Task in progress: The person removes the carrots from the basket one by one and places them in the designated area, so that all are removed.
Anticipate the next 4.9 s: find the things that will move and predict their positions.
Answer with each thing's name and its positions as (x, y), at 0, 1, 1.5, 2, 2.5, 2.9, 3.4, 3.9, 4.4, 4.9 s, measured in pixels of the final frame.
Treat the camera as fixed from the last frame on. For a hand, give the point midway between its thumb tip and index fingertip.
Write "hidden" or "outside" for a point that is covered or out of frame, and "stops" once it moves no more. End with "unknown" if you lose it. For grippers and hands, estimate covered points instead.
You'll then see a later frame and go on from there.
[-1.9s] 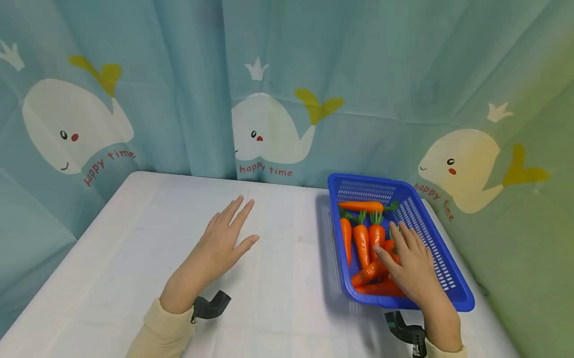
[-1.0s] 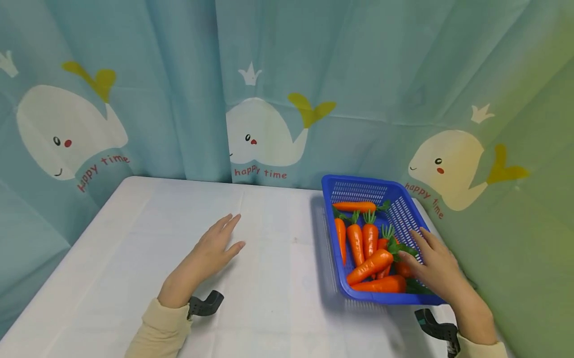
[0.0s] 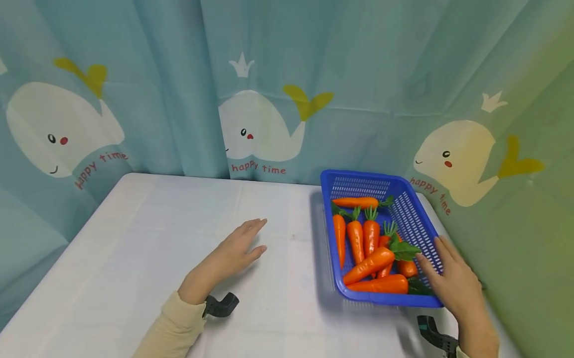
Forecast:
blue plastic basket: (387, 237) (387, 237) (384, 237) (385, 237) (361, 233) (353, 232) (337, 230) stops
toy carrot with broad leaves: (370, 265) (370, 265) (369, 267) (382, 269) (357, 263) (345, 259) (333, 258) (330, 234) (309, 213) (255, 216)
left hand: (264, 234) (362, 234) (394, 256) (394, 272) (370, 264) (357, 259) (347, 255) (347, 224) (323, 203) (264, 207)
right hand: (429, 246) (427, 241) (426, 243) (424, 243) (402, 238) (392, 242) (378, 243) unknown

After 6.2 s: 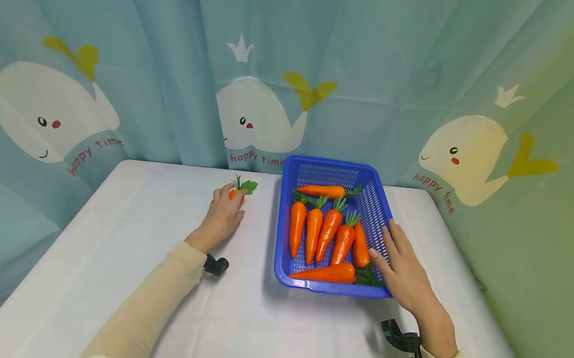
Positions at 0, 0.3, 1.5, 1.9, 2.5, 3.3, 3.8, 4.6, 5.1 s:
toy carrot with broad leaves: (232, 202) (232, 200) (216, 204) stops
toy carrot with small dark leaves: (297, 226) (297, 226) (297, 226) (297, 247) (297, 246) (296, 245) (319, 204) (311, 195) (290, 175)
toy carrot with broad leaves: (313, 233) (313, 233) (313, 233) (313, 233) (315, 248) (320, 240) (315, 245) stops
left hand: (244, 201) (251, 192) (317, 210) (312, 219) (317, 220) (324, 209) (332, 204) (331, 202) (312, 186)

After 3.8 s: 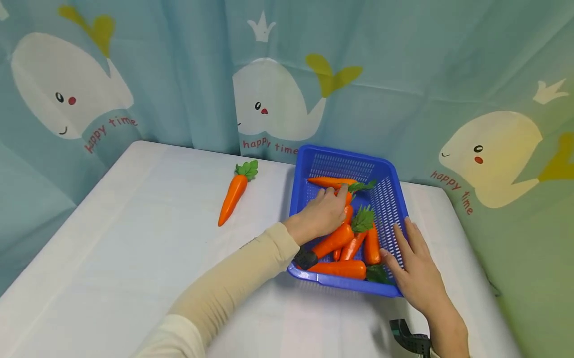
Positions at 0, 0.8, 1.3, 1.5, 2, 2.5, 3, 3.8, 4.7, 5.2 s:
toy carrot with small dark leaves: (343, 200) (338, 191) (321, 170) (311, 164) (274, 164) (251, 181) (249, 188) stops
left hand: (345, 198) (345, 197) (327, 179) (315, 174) (278, 169) (256, 186) (251, 196) (253, 197) (252, 196) (259, 191)

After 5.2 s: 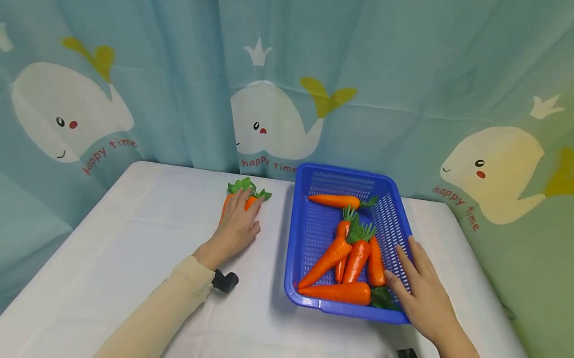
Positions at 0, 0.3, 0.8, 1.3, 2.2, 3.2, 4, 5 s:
toy carrot with small dark leaves: (249, 206) (243, 220) stops
toy carrot with broad leaves: (327, 261) (327, 261) (327, 261) (326, 263) (330, 251) (343, 216) (312, 190) (268, 205)
left hand: (258, 209) (289, 194) (347, 215) (358, 234) (351, 242) (350, 220) (316, 189) (273, 204)

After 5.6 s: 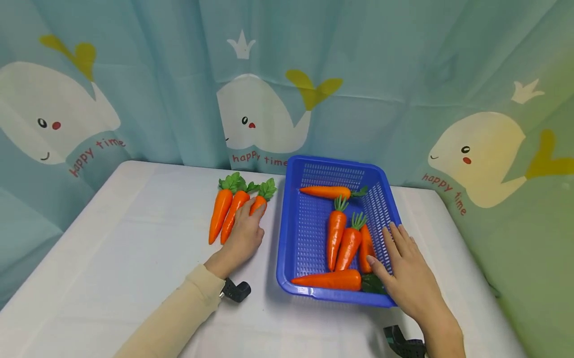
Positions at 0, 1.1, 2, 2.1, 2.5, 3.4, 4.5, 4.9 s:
toy carrot with spiky stems: (335, 236) (335, 236) (335, 236) (335, 236) (335, 236) (334, 250) (339, 220) (340, 215)
left hand: (261, 216) (271, 208) (315, 203) (319, 207) (339, 206) (351, 220) (343, 229) (347, 223)

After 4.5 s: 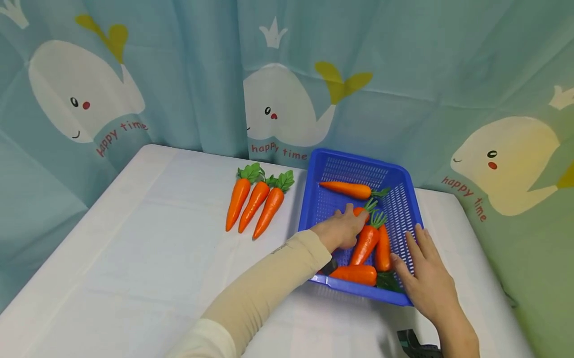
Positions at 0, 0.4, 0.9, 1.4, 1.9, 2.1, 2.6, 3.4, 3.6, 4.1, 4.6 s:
toy carrot with spiky stems: (358, 216) (360, 211) (362, 210) (364, 214) (361, 214) (361, 214) (359, 216) (364, 211) (362, 211) (359, 215) (362, 198)
left hand: (361, 225) (365, 220) (362, 225) (364, 228) (363, 229) (360, 225) (357, 228) (367, 217) (366, 218) (358, 220) (364, 206)

